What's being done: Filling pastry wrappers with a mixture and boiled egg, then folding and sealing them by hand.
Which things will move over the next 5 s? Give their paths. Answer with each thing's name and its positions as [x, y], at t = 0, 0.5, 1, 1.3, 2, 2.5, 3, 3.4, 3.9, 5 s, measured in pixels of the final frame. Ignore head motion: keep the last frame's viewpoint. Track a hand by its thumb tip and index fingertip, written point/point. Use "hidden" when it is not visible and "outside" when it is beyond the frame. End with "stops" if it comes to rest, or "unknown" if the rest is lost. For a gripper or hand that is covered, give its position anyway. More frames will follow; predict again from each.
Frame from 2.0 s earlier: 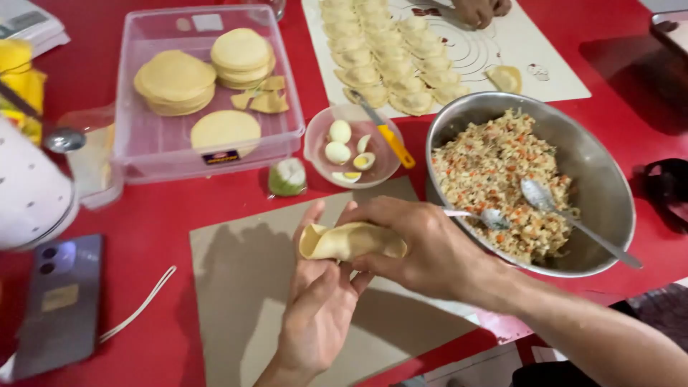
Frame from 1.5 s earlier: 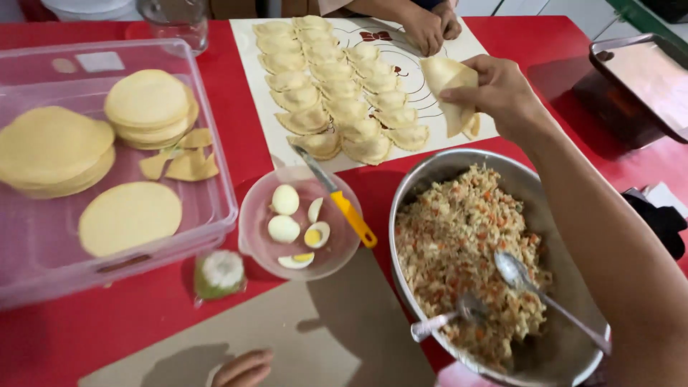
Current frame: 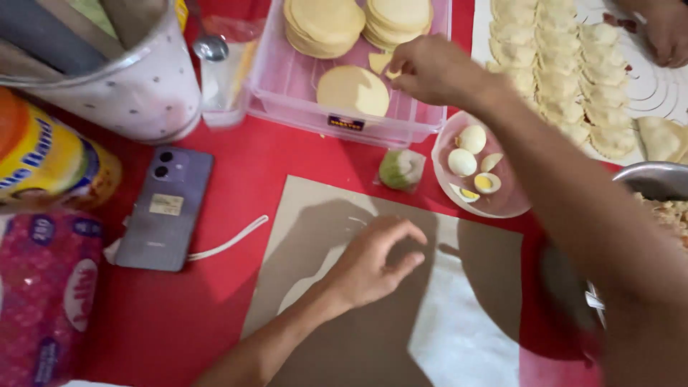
round pastry wrapper: [353, 92] [353, 92] [348, 91] [348, 92] [357, 88] [456, 224] [410, 304] [418, 289] [410, 302] [425, 310]
left hand: [418, 251]/[421, 240] [390, 247]/[400, 239] [378, 240]/[393, 233] [377, 238]/[392, 233] [372, 217]/[377, 199] [400, 224]/[398, 208] [381, 283]/[384, 274] [388, 279]/[393, 272] [377, 286]/[380, 275] [624, 331]/[590, 301]
right hand: [394, 81]/[394, 76] [357, 69]/[348, 65] [351, 74]/[350, 68] [352, 75]/[351, 70] [372, 66]/[375, 64] [477, 194]/[488, 188] [439, 289]/[442, 277] [453, 271]/[452, 260] [447, 281]/[445, 263] outside

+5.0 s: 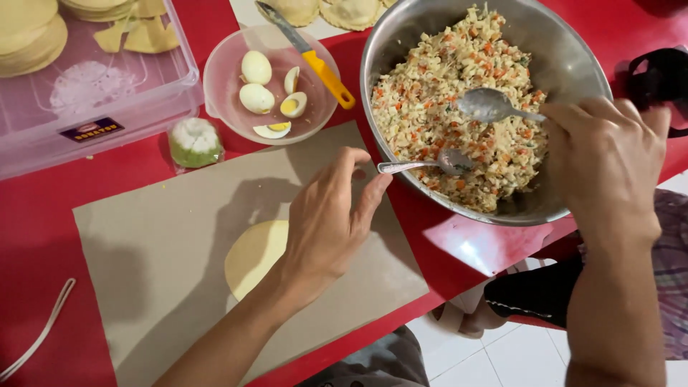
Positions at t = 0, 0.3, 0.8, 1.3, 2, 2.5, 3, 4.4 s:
larger metal spoon: [521, 113] [482, 92] [424, 122] [459, 135] [530, 127] [411, 180] [292, 227] [285, 241]
smaller metal spoon: [421, 164] [421, 164] [421, 164] [422, 167] [457, 151] [272, 237] [234, 282] [246, 284]
left hand: [386, 179]/[370, 166] [402, 179]/[382, 153] [401, 180]/[391, 178] [402, 173]/[385, 184] [414, 158]/[425, 177] [209, 307]/[205, 296] [164, 326]/[176, 321] [198, 346]/[208, 322]
right hand: [552, 116]/[545, 108] [495, 94]/[503, 76] [448, 122]/[452, 126] [478, 126]/[461, 128] [566, 142]/[550, 131] [444, 180]/[432, 175] [312, 209]/[308, 219] [312, 219]/[304, 237]

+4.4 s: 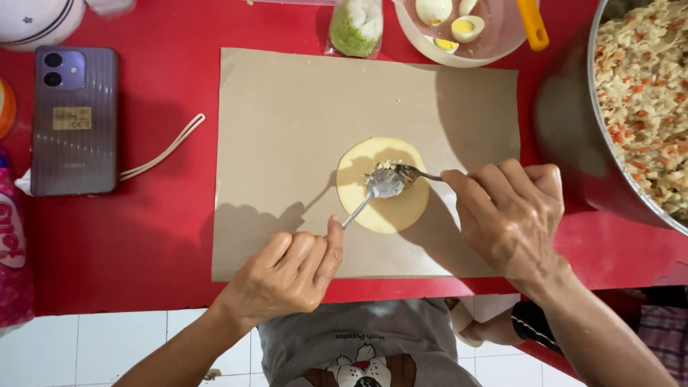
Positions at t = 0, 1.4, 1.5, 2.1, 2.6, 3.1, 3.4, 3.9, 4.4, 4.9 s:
larger metal spoon: [428, 176] [442, 188] [433, 194] [428, 197] [446, 185] [472, 174] [453, 183] [454, 190] [434, 172] [444, 187]
smaller metal spoon: [362, 204] [325, 185] [336, 186] [368, 218] [364, 206] [350, 207] [352, 216] [357, 219] [367, 227] [353, 208]
left hand: [326, 240]/[336, 223] [293, 224]/[300, 218] [301, 223]/[309, 218] [341, 253]/[350, 241] [342, 260]/[345, 241] [324, 254]/[331, 241] [321, 263]/[331, 247] [327, 249]/[334, 243] [330, 263]/[337, 242] [310, 245]/[324, 235]
right hand: [471, 165]/[450, 180] [480, 193]/[476, 201] [471, 197]/[461, 198] [462, 200]/[449, 205] [482, 191]/[470, 197] [522, 183]/[501, 187] [493, 189]/[485, 194] [490, 198]/[487, 206] [471, 177]/[455, 182] [478, 200]/[472, 195]

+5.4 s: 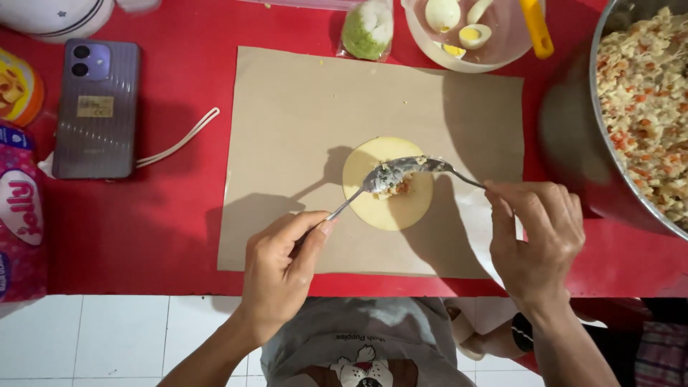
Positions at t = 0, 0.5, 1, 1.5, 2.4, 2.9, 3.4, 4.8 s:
larger metal spoon: [458, 174] [442, 187] [452, 197] [473, 180] [634, 84] [664, 160] [568, 169] [452, 182]
smaller metal spoon: [355, 197] [359, 189] [372, 199] [368, 189] [348, 203] [360, 203] [365, 201] [360, 213]
left hand: [324, 227]/[332, 223] [329, 220]/[335, 218] [345, 247]/[351, 235] [333, 241]/[340, 230] [315, 240]/[320, 236] [332, 236]/[337, 230] [329, 249]/[335, 234] [311, 251]/[330, 234]
right hand: [496, 188]/[491, 191] [492, 190]/[468, 195] [496, 202]/[481, 208] [516, 193]/[509, 191] [684, 80]/[674, 93] outside [586, 185]/[578, 182] [492, 188]/[481, 193]

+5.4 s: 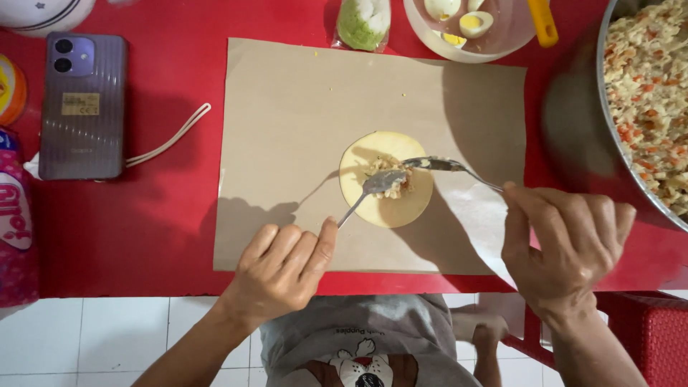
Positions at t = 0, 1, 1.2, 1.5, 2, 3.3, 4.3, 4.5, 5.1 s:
larger metal spoon: [473, 175] [471, 183] [446, 182] [457, 184] [462, 188] [460, 191] [464, 188] [456, 193] [466, 194]
smaller metal spoon: [359, 201] [354, 189] [354, 187] [347, 185] [350, 189] [349, 177] [372, 223] [374, 212] [391, 208]
left hand: [321, 232]/[332, 224] [312, 214]/[325, 211] [311, 215]/[325, 210] [306, 217]/[316, 213] [308, 218]/[319, 215] [314, 207]/[320, 203] [338, 242]/[341, 234] [341, 230]/[343, 229] [354, 231]/[359, 227]
right hand: [514, 182]/[511, 192] [508, 191]/[511, 202] [495, 194]/[481, 200] [505, 194]/[491, 202] [519, 200]/[496, 207] [508, 200]/[495, 210] [508, 197]/[495, 205] [505, 202]/[490, 209] [506, 200]/[500, 210]

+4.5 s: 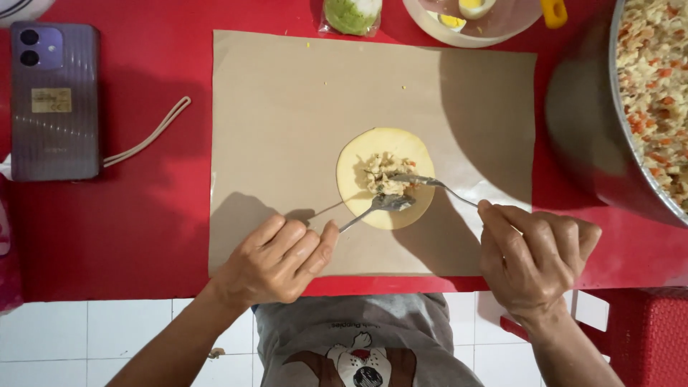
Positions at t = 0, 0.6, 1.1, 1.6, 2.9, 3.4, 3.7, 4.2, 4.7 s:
larger metal spoon: [451, 192] [462, 194] [465, 188] [458, 185] [476, 184] [462, 196] [496, 197] outside [644, 28]
smaller metal spoon: [363, 214] [379, 213] [372, 210] [379, 198] [348, 199] [346, 190] [348, 192] [358, 193] [365, 201]
left hand: [328, 234]/[331, 232] [340, 238]/[346, 232] [336, 233]/[336, 232] [329, 215]/[344, 213] [299, 219]/[309, 225] [299, 217]/[307, 223] [304, 225]/[311, 223] [306, 223]/[312, 223] [315, 228]/[321, 228]
right hand: [503, 202]/[487, 209] [505, 200]/[497, 211] [511, 194]/[505, 207] [499, 188]/[494, 196] [525, 194]/[521, 210] [518, 209]/[500, 220] [552, 208]/[549, 214] outside outside

